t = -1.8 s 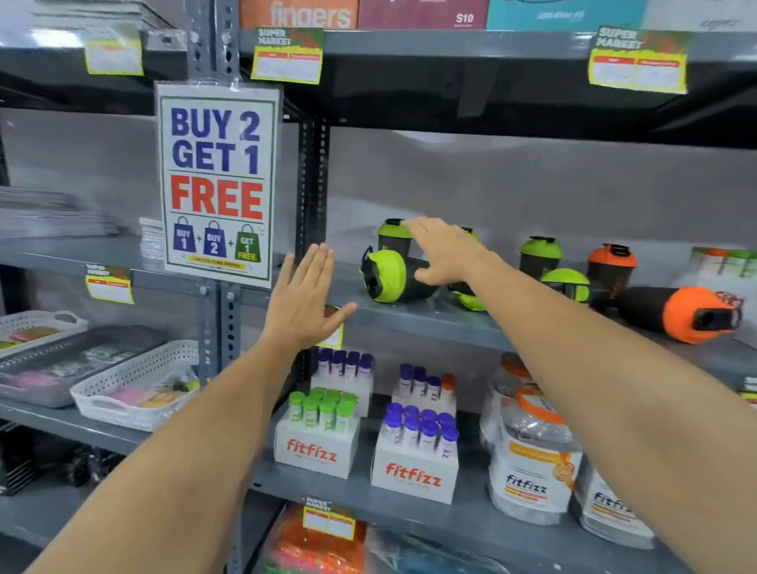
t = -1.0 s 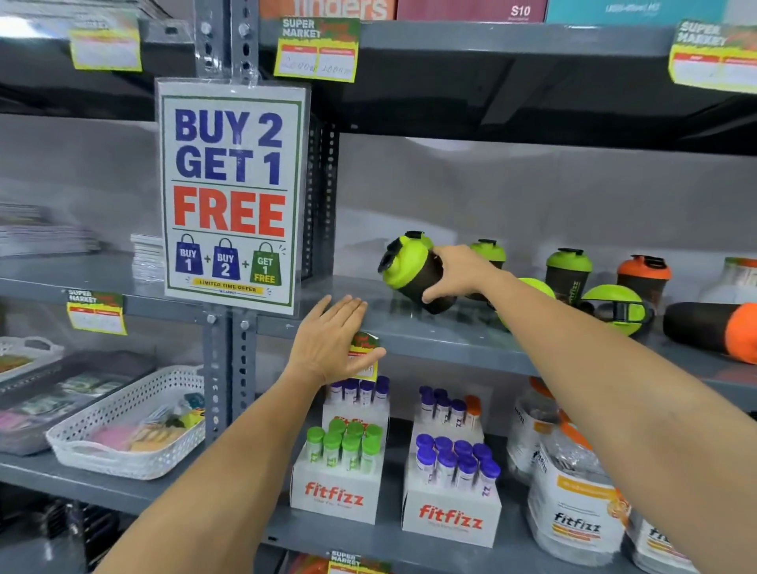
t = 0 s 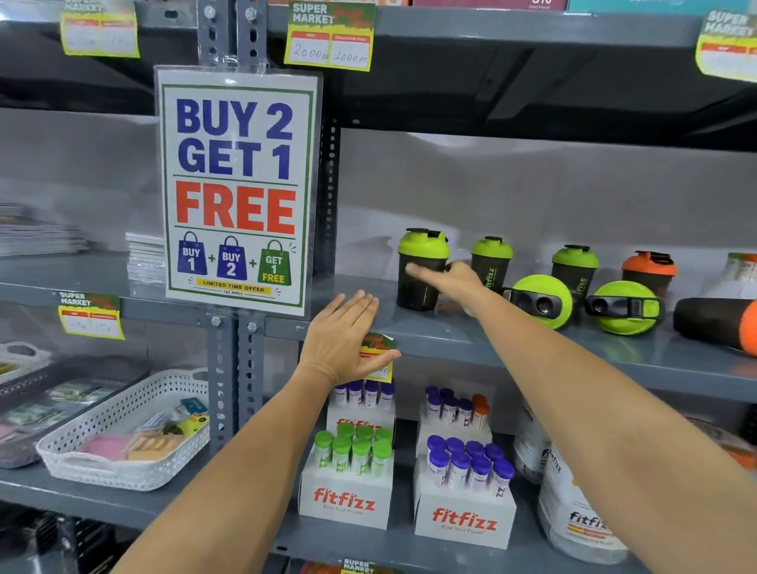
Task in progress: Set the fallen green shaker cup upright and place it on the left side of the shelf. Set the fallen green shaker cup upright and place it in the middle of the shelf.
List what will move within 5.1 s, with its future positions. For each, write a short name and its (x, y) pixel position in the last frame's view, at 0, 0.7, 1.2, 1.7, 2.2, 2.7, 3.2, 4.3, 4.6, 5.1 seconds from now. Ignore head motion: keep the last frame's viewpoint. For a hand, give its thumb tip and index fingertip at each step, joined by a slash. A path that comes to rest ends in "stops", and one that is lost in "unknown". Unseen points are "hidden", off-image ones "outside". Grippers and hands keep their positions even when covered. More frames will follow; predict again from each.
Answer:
black shaker cup with green lid: (541, 302) (541, 302) (541, 302) (541, 302) (541, 302) (541, 302) (541, 302) (546, 278) (533, 275) (530, 279)
left hand: (395, 347)/(369, 299) (395, 346)/(367, 302) (396, 346)/(368, 304) (396, 346)/(368, 304) (395, 346)/(368, 306) (396, 347)/(369, 306) (421, 349)/(392, 307) (522, 355)/(483, 318) stops
right hand: (408, 266)/(427, 274) (416, 242)/(425, 231) (419, 239)/(428, 234) (416, 242)/(426, 232) (407, 255)/(417, 228) (407, 265)/(416, 227) (463, 233)/(479, 207) (525, 306)/(529, 270) (493, 278)/(528, 281) (506, 233)/(550, 236)

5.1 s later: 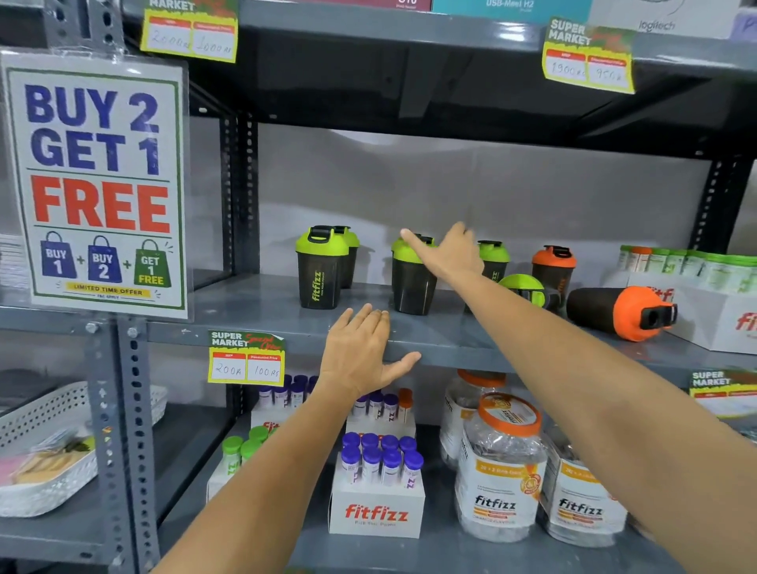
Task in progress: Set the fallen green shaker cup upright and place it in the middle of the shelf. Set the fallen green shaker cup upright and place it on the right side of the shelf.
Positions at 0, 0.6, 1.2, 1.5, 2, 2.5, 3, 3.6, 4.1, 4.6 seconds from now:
left hand: (413, 349)/(378, 317) (412, 351)/(377, 318) (410, 353)/(378, 320) (412, 352)/(379, 320) (413, 350)/(380, 321) (413, 350)/(380, 322) (412, 351)/(379, 324) (433, 350)/(400, 318) (524, 353)/(478, 314) (518, 355)/(473, 327)
right hand: (401, 230)/(452, 232) (407, 250)/(429, 245) (407, 257)/(418, 239) (409, 255)/(412, 238) (403, 264)/(411, 237) (408, 267)/(413, 238) (417, 271)/(416, 236) (491, 264)/(483, 220) (564, 306)/(540, 258) (522, 307)/(510, 261)

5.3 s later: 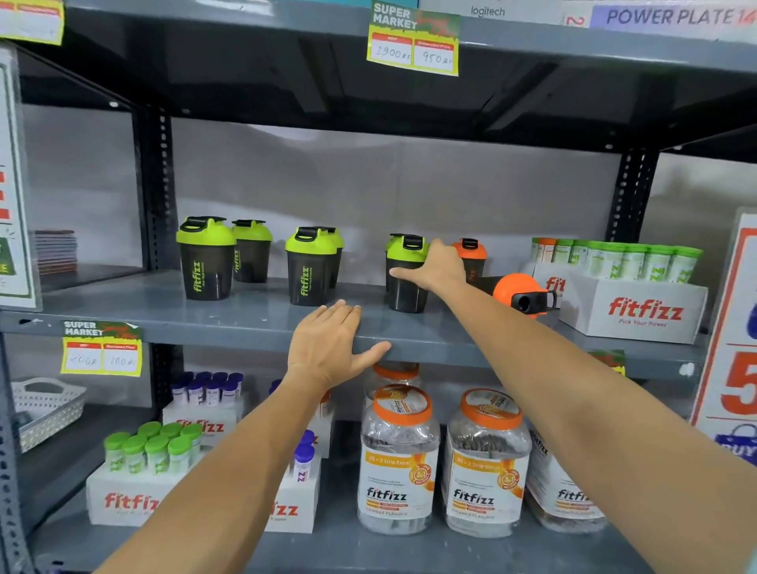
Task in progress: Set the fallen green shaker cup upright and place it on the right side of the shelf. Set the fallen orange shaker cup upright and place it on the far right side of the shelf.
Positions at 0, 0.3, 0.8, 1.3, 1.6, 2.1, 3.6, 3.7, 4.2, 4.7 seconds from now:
black shaker cup with orange lid: (512, 295) (512, 295) (512, 295) (512, 295) (512, 295) (512, 295) (512, 295) (515, 300) (513, 292) (496, 279)
left hand: (383, 342)/(350, 316) (384, 341)/(350, 318) (384, 341)/(350, 319) (383, 341)/(349, 320) (384, 340)/(350, 318) (384, 340)/(351, 317) (504, 342)/(457, 303) (502, 342)/(451, 315) (499, 345)/(449, 328) (499, 342)/(450, 329)
right hand: (388, 269)/(427, 256) (387, 243)/(421, 233) (386, 252)/(411, 237) (388, 254)/(416, 238) (400, 249)/(412, 245) (399, 251)/(414, 241) (486, 278)/(525, 266) (483, 286)/(525, 273) (500, 293)/(532, 287) (481, 266)/(498, 247)

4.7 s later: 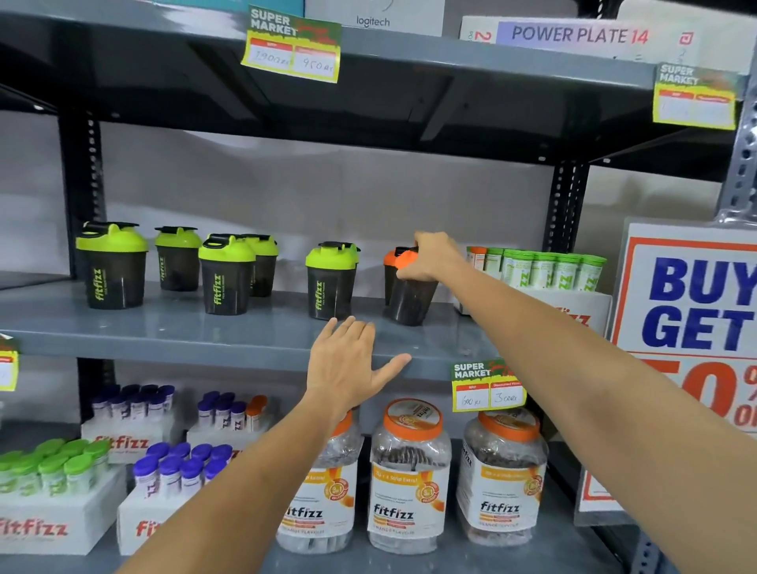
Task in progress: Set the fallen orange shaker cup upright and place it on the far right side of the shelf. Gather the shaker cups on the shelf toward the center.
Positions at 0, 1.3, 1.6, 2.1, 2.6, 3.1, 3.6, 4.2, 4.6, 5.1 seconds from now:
left hand: (402, 351)/(362, 338) (402, 351)/(364, 343) (403, 350)/(364, 342) (402, 352)/(364, 343) (403, 352)/(365, 345) (403, 353)/(365, 346) (379, 320)/(374, 308) (380, 321)/(391, 302) (353, 318)/(367, 319) (300, 314)/(308, 299)
right hand: (399, 273)/(418, 255) (404, 279)/(411, 251) (396, 279)/(414, 251) (405, 263)/(415, 252) (402, 275)/(411, 246) (398, 280)/(411, 248) (444, 289)/(440, 299) (426, 299)/(418, 306) (434, 296)/(431, 315) (347, 297)/(349, 298)

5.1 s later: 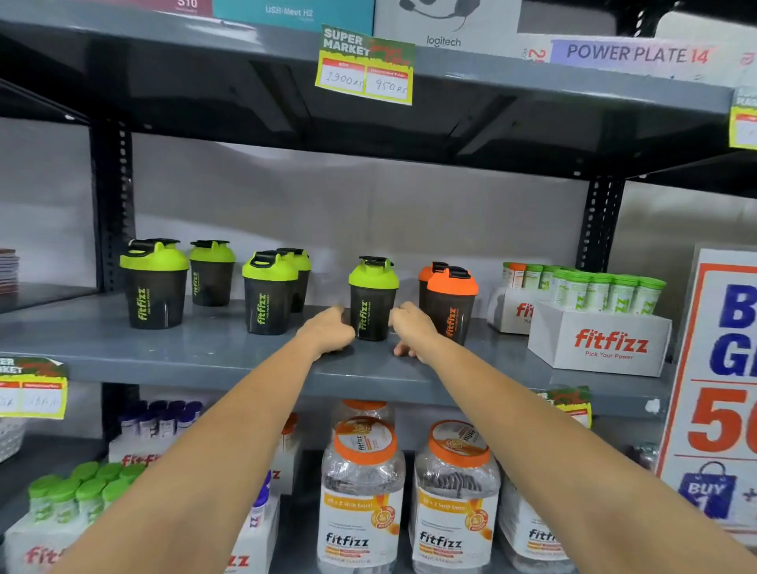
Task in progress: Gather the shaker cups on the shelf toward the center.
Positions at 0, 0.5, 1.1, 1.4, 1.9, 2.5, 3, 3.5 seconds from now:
left hand: (347, 336)/(350, 318) (349, 336)/(357, 323) (230, 325)/(231, 320) (243, 328)/(248, 321) (246, 328)/(251, 325) (109, 322)/(112, 324) (146, 311)/(143, 302) (155, 314)/(150, 304)
right hand: (393, 318)/(392, 318) (390, 321)/(385, 326) (304, 310)/(307, 322) (295, 330)/(298, 315) (294, 330)/(300, 309) (190, 323)/(200, 308) (183, 322)/(191, 302) (186, 319)/(197, 301)

